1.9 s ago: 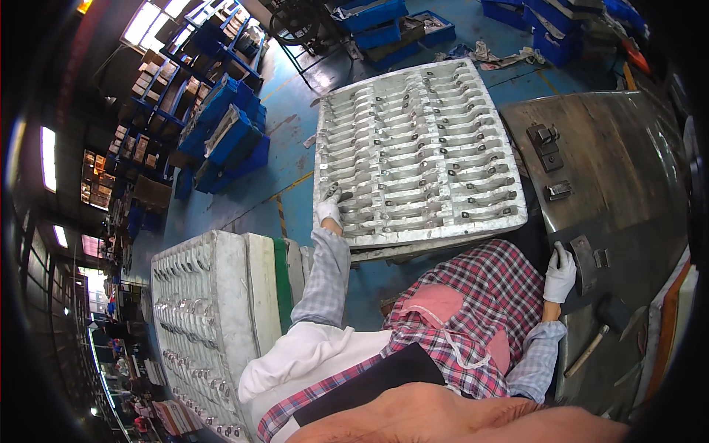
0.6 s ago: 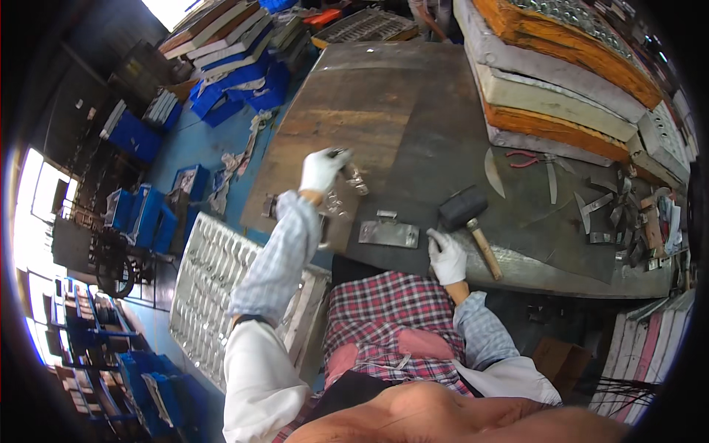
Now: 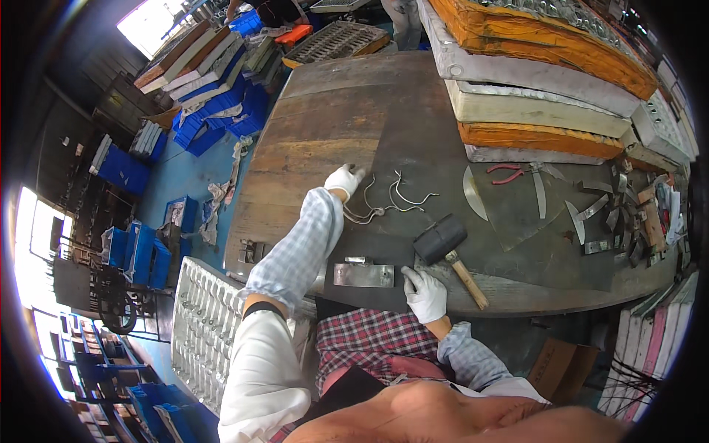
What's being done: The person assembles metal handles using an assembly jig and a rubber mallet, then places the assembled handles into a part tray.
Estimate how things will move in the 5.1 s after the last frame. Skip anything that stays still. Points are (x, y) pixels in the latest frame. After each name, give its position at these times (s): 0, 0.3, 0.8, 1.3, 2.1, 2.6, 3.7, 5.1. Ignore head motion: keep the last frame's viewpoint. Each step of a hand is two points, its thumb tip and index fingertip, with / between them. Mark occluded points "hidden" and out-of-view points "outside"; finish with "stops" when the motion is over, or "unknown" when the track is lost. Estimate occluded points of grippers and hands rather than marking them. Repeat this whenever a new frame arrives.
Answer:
black rubber mallet with wooden handle: (449, 253) (449, 253) (449, 253) (449, 253) (449, 253) (449, 253) (455, 250) (487, 249)
curved metal handle: hidden hidden (373, 198) (303, 255) (311, 259) (331, 275) (349, 297) (371, 256)
steel plate assembly jig: (363, 275) (363, 275) (363, 275) (364, 270) (360, 252) (350, 251) (363, 261) (363, 261)
left hand: (362, 168)/(356, 170) (403, 200)/(412, 196) (361, 205)/(363, 200) (308, 270)/(307, 267) (326, 263)/(321, 261) (328, 264)/(329, 258) (346, 289)/(343, 285) (350, 262)/(345, 263)
right hand: (408, 280)/(407, 271) (410, 282)/(408, 271) (403, 282)/(403, 271) (355, 307)/(346, 295) (376, 271)/(383, 237) (369, 266)/(376, 229) (447, 258)/(454, 264) (401, 261)/(400, 256)

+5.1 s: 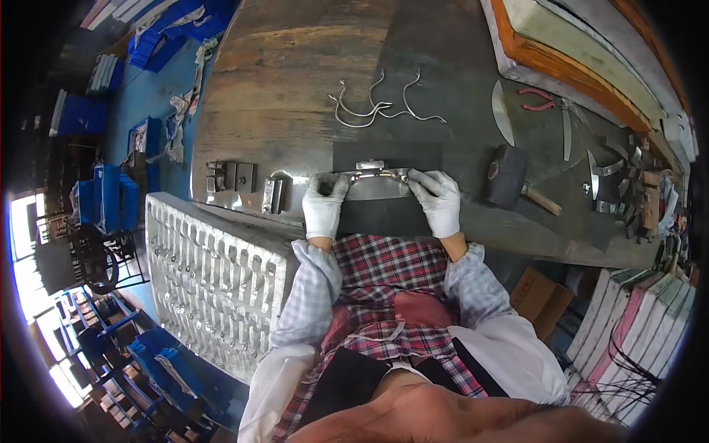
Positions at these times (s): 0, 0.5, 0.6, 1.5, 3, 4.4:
curved metal handle: (374, 174) (355, 231) (348, 234) (361, 218) (366, 236) (362, 178)
left hand: (346, 180)/(339, 180) (355, 200)/(367, 208) (350, 214)/(355, 220) (356, 203)/(370, 214) (356, 226)/(349, 216) (343, 179)/(339, 177)
right hand: (413, 183)/(413, 176) (424, 216)/(415, 206) (501, 196)/(503, 175) (405, 231)/(402, 220) (512, 203)/(519, 194) (384, 191)/(385, 178)

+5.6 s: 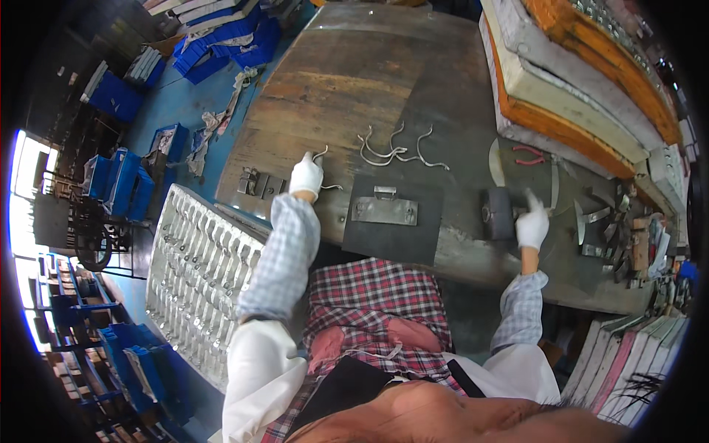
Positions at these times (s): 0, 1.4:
curved metal handle: (372, 162) (388, 246)
left hand: (319, 158)/(314, 160) (392, 246)/(382, 241)
right hand: (524, 212)/(523, 192) (408, 254)/(408, 238)

